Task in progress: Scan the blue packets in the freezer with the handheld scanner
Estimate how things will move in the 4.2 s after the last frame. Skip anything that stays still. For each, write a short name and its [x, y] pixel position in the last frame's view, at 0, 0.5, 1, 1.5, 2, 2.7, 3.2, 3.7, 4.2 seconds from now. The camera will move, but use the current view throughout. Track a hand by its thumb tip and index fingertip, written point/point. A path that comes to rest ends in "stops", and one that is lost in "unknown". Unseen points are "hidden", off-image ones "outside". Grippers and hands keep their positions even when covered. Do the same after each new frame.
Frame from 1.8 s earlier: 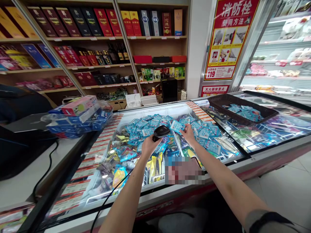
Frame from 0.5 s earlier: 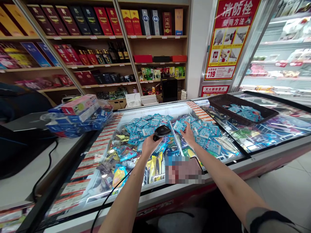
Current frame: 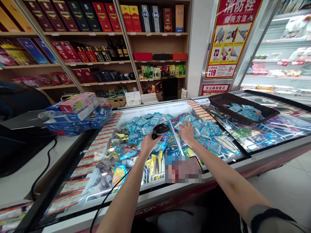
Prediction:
black handheld barcode scanner: [160, 130] [158, 129] [149, 129] [147, 128] [150, 129] [154, 130] [158, 130] stops
small blue packet: [182, 124] [188, 121] hidden hidden hidden hidden hidden hidden hidden
small blue packet: hidden hidden hidden hidden [164, 132] [168, 133] [174, 127] [177, 126] [177, 125]
left hand: [162, 136]/[158, 137] [159, 135]/[155, 136] [151, 134]/[148, 136] [148, 133]/[146, 136] [152, 134]/[148, 135] [156, 136]/[151, 136] [160, 136]/[156, 137] stops
right hand: [180, 130]/[180, 126] [186, 127]/[185, 126] [172, 128]/[169, 127] [164, 127]/[163, 122] [165, 133]/[165, 132] [170, 139]/[169, 128] [179, 129]/[179, 125] [180, 128]/[182, 125] [180, 128]/[182, 125]

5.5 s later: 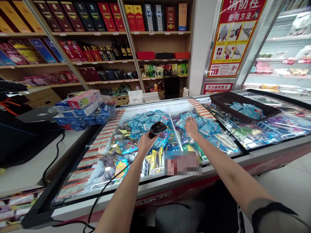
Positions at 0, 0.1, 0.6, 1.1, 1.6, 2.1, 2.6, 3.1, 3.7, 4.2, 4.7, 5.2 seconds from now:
black handheld barcode scanner: [157, 129] [157, 129] [144, 131] [142, 132] [143, 132] [145, 133] [149, 133] [161, 133] [164, 132] [164, 132] [159, 130] [155, 130]
small blue packet: hidden hidden hidden hidden [160, 137] [162, 138] [171, 131] [177, 129] [176, 128] [177, 128] [178, 126] [184, 121]
left hand: [159, 135]/[155, 135] [158, 135]/[154, 135] [146, 138]/[142, 138] [143, 139]/[140, 139] [144, 139]/[141, 140] [146, 140]/[142, 139] [150, 140]/[146, 140] [162, 139]/[158, 139] [164, 139]/[161, 138] [165, 139]/[161, 138] [160, 137]/[156, 137] [155, 136]/[151, 136]
right hand: [184, 125]/[184, 121] [183, 127]/[182, 124] [177, 132]/[175, 130] [152, 145]/[150, 141] [161, 143]/[164, 136] [162, 144]/[164, 135] [174, 133]/[175, 128] [179, 132]/[180, 126] [179, 132]/[180, 125] [179, 132]/[180, 124] [182, 131]/[182, 123] [185, 128]/[185, 122]

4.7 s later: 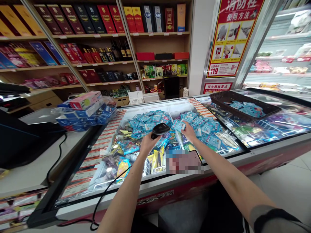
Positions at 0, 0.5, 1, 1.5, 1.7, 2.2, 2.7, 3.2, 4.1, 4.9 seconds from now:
black handheld barcode scanner: [160, 129] [156, 129] [146, 129] [139, 129] [138, 129] [139, 129] [146, 129] [154, 128] stops
small blue packet: [179, 126] [185, 121] hidden hidden hidden hidden hidden hidden hidden hidden
small blue packet: hidden hidden hidden hidden [157, 129] [162, 128] [170, 123] [174, 123] [173, 123] [181, 126]
left hand: [161, 136]/[157, 136] [156, 136]/[152, 135] [147, 135]/[143, 136] [140, 135]/[138, 136] [139, 134]/[136, 136] [141, 135]/[137, 137] [147, 135]/[144, 135] [155, 135]/[152, 135] stops
right hand: [183, 130]/[183, 122] [186, 127]/[185, 121] [183, 127]/[183, 127] [161, 131]/[159, 127] [155, 134]/[153, 129] [163, 129]/[166, 124] [173, 127]/[174, 121] [177, 127]/[178, 121] [177, 127]/[178, 121] [183, 128]/[183, 123]

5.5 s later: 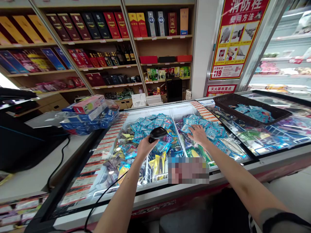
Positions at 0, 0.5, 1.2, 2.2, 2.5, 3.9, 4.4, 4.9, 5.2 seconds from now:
black handheld barcode scanner: [157, 134] [147, 133] [135, 129] [147, 137] [149, 139] [155, 139] [159, 138] [165, 137] [165, 137]
small blue packet: hidden hidden hidden hidden hidden hidden [176, 133] [182, 132] [182, 131]
left hand: [159, 140]/[155, 139] [148, 139]/[144, 141] [136, 134]/[133, 136] [147, 144]/[144, 144] [150, 145]/[146, 145] [156, 146]/[152, 145] [160, 145]/[155, 144] [165, 145]/[161, 143] [166, 144]/[161, 143]
right hand: [189, 133]/[189, 128] [170, 130]/[172, 125] [148, 117]/[150, 113] [157, 129]/[159, 125] [178, 129]/[175, 124] unknown

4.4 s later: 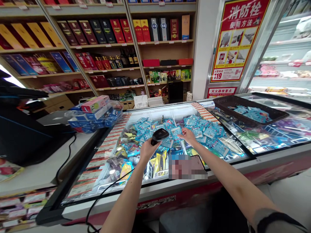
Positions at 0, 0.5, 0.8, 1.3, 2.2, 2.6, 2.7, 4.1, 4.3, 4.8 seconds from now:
black handheld barcode scanner: [160, 135] [166, 135] [166, 135] [168, 135] [163, 133] [161, 133] [161, 133] [167, 134] [169, 134] [172, 135]
small blue packet: [176, 131] [182, 130] [182, 130] [182, 130] [190, 125] [189, 123] [189, 123] hidden hidden hidden
left hand: [161, 142]/[157, 141] [166, 142]/[162, 140] [166, 141]/[162, 140] [168, 141]/[164, 140] [164, 139]/[160, 140] [162, 139]/[158, 139] [162, 139]/[158, 139] [167, 141]/[163, 140] [169, 140]/[165, 140] [172, 141]/[168, 139]
right hand: [178, 136]/[181, 133] [185, 132]/[187, 128] [187, 131]/[188, 127] [187, 132]/[187, 127] [186, 133]/[186, 131] [186, 131]/[186, 129] [182, 132]/[182, 132] [187, 128]/[189, 129] stops

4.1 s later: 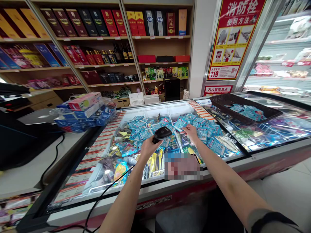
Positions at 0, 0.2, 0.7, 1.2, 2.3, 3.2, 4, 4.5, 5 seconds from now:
black handheld barcode scanner: [162, 133] [165, 133] [168, 134] [169, 134] [161, 132] [159, 131] [159, 131] [161, 133] [164, 133]
small blue packet: [180, 125] [181, 126] [181, 126] [182, 126] [187, 124] [187, 122] hidden hidden hidden
right hand: [183, 127]/[185, 128] [184, 126]/[185, 129] [184, 127]/[185, 130] [184, 127]/[185, 129] [189, 128]/[195, 122] [186, 128]/[185, 126] [175, 133]/[180, 127] [178, 131]/[182, 124] [179, 131]/[182, 124]

